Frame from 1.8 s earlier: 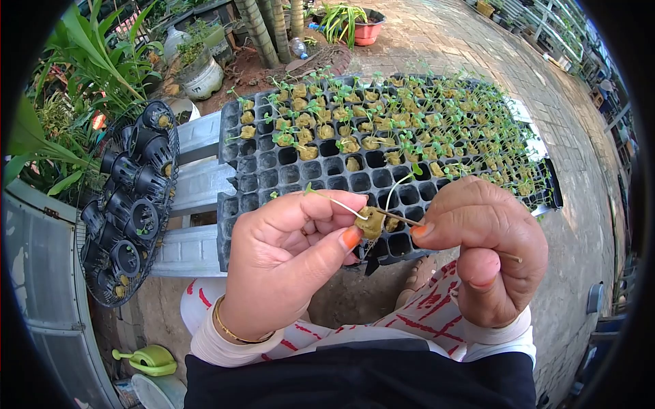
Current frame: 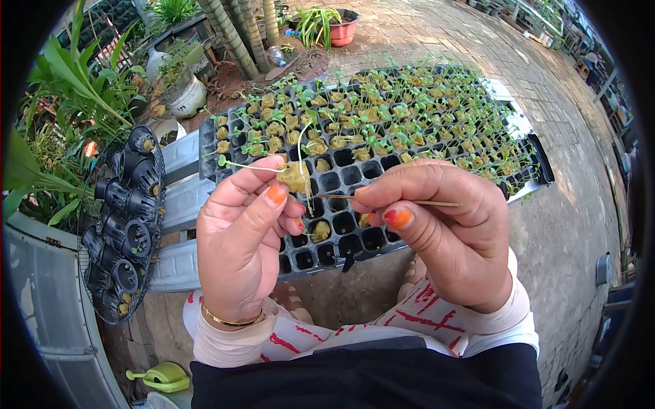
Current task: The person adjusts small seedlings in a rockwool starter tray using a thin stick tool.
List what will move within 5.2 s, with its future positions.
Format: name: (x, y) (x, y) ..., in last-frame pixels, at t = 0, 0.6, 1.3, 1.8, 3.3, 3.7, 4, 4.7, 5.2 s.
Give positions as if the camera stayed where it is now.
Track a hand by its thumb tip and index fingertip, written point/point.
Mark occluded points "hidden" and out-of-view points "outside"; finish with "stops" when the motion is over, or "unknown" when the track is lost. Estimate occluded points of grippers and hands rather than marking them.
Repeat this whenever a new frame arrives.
rockwool plug with seedling: (294, 177) (304, 189) (322, 204) (327, 208) (344, 221) (346, 218) (314, 199) (350, 226) (336, 217)
thin wooden stick: (387, 200) (405, 215) (393, 214) (397, 215) (376, 242) (390, 233) (420, 301) (438, 214) (434, 209)
small white-stemmed seedling: (249, 167) (262, 181) (281, 194) (287, 198) (317, 225) (314, 223) (268, 186) (304, 203) (292, 202)
left hand: (270, 190)/(276, 158) (289, 207)/(285, 170) (304, 221)/(305, 187) (307, 224)/(310, 188) (328, 238)/(331, 206) (326, 236)/(330, 203) (292, 212)/(296, 181) (328, 240)/(336, 198) (316, 235)/(320, 189)
right hand: (384, 212)/(368, 196) (383, 240)/(381, 212) (370, 233)/(366, 215) (375, 231)/(372, 212) (367, 215)/(360, 201) (378, 217)/(366, 205) (387, 308)/(376, 297) (377, 233)/(371, 223) (357, 228)/(357, 223)

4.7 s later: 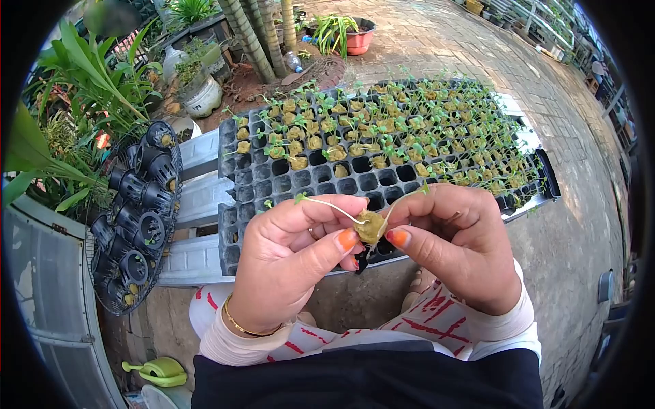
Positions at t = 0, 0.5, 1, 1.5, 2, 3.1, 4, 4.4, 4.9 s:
rockwool plug with seedling: (370, 227) (358, 217) (370, 236) (370, 216) (372, 211) (357, 210) (355, 211) stops
thin wooden stick: (450, 219) (447, 214) (443, 209) (442, 194) (443, 192) (424, 197) (417, 195) (425, 203) (424, 237)
small white-stemmed seedling: (330, 203) (318, 201) (340, 207) (357, 185) (362, 181) (358, 236) (322, 224) (325, 207) (327, 190)
left hand: (350, 238)/(359, 200) (340, 233)/(345, 191) (353, 244)/(359, 195) (347, 228)/(331, 180) (357, 236)/(343, 214) (352, 231)/(344, 210) (341, 224)/(340, 201) (347, 225)/(345, 202) (349, 224)/(344, 200)
right hand: (395, 234)/(389, 225) (377, 229)/(376, 224) (388, 225)/(378, 210) (388, 210)/(379, 199) (398, 202)/(387, 193) (374, 215)/(371, 183) (370, 221)/(363, 184) (373, 224)/(364, 196) (387, 224)/(365, 202)

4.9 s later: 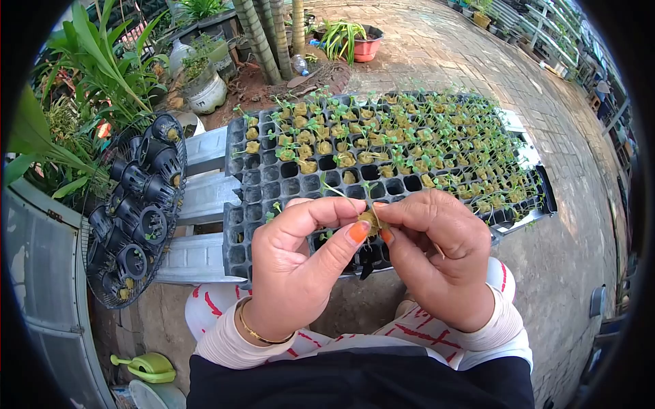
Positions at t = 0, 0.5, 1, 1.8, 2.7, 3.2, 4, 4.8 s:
rockwool plug with seedling: (368, 222) (362, 214) (362, 214) (367, 217) (370, 216) (373, 220) (374, 221) (346, 211)
thin wooden stick: (434, 245) (408, 272) (431, 247) (429, 221) (436, 220) (440, 215) (446, 210) (489, 198)
small white-stemmed seedling: (343, 195) (359, 193) (337, 197) (346, 209) (345, 214) (349, 208) (342, 206) (312, 195)
left hand: (362, 230)/(359, 206) (365, 228)/(354, 200) (358, 226)/(353, 202) (361, 233)/(363, 202) (366, 232)/(362, 202) (365, 230)/(363, 204) (360, 230)/(359, 213) (334, 223)/(335, 193)
right hand: (398, 231)/(381, 210) (389, 225)/(379, 201) (390, 231)/(377, 208) (383, 226)/(385, 209) (389, 222)/(383, 209) (393, 223)/(386, 214) (397, 221)/(389, 199) (449, 203)/(436, 193)

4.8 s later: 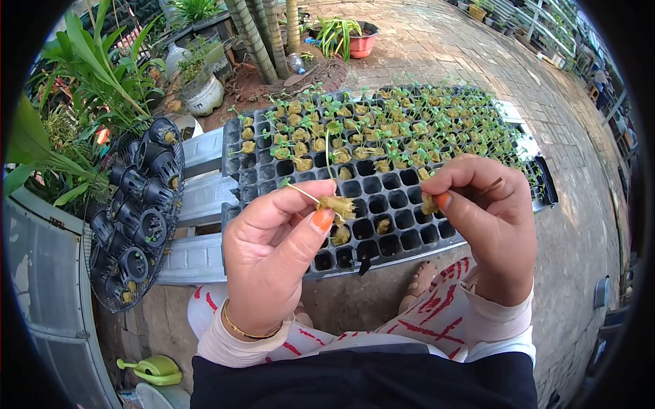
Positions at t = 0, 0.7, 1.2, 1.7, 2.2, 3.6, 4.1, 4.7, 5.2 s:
rockwool plug with seedling: (338, 208) (363, 225) (367, 223) (367, 225) (368, 233) (357, 213) stops
thin wooden stick: (485, 190) (442, 203) (446, 218) (449, 236) (432, 245) (462, 214) (453, 216) (451, 227) (456, 223)
small white-stemmed seedling: (303, 192) (336, 205) (338, 206) (342, 207) (357, 230) (398, 206) (396, 203) (393, 207) (400, 215)
left hand: (326, 219)/(326, 189) (352, 232)/(356, 211) (355, 229)/(359, 204) (357, 232)/(359, 209) (362, 245)/(371, 214) (347, 221)/(347, 190) (349, 226)/(348, 195) (335, 214)/(344, 196) (333, 215)/(342, 197)
right hand: (444, 196)/(430, 187) (395, 207)/(394, 199) (394, 224)/(389, 212) (398, 235)/(395, 226) (379, 241)/(382, 227) (402, 212)/(400, 202) (397, 209)/(394, 196) (396, 214)/(395, 203) (400, 225)/(395, 212)

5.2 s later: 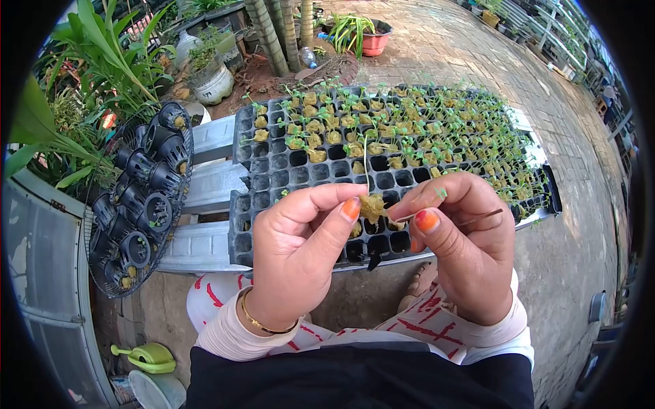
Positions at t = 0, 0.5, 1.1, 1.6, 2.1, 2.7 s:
rockwool plug with seedling: (372, 208) (394, 232) (393, 236) (387, 228) (375, 206) (378, 212)
thin wooden stick: (474, 220) (472, 204) (466, 210) (450, 212) (452, 199) (456, 214)
small white-stemmed seedling: (421, 210) (411, 204) (401, 203) (384, 200) (385, 191) (384, 188)
left hand: (351, 206)/(361, 189) (377, 228)/(385, 210) (375, 228)/(380, 215) (372, 220)/(366, 207) (371, 221)/(371, 192) (376, 226)/(372, 195)
right hand: (420, 218)/(415, 206) (418, 215)/(413, 215) (407, 217)/(402, 217) (396, 215)/(392, 215) (398, 204)/(388, 198) (398, 214)/(385, 202)

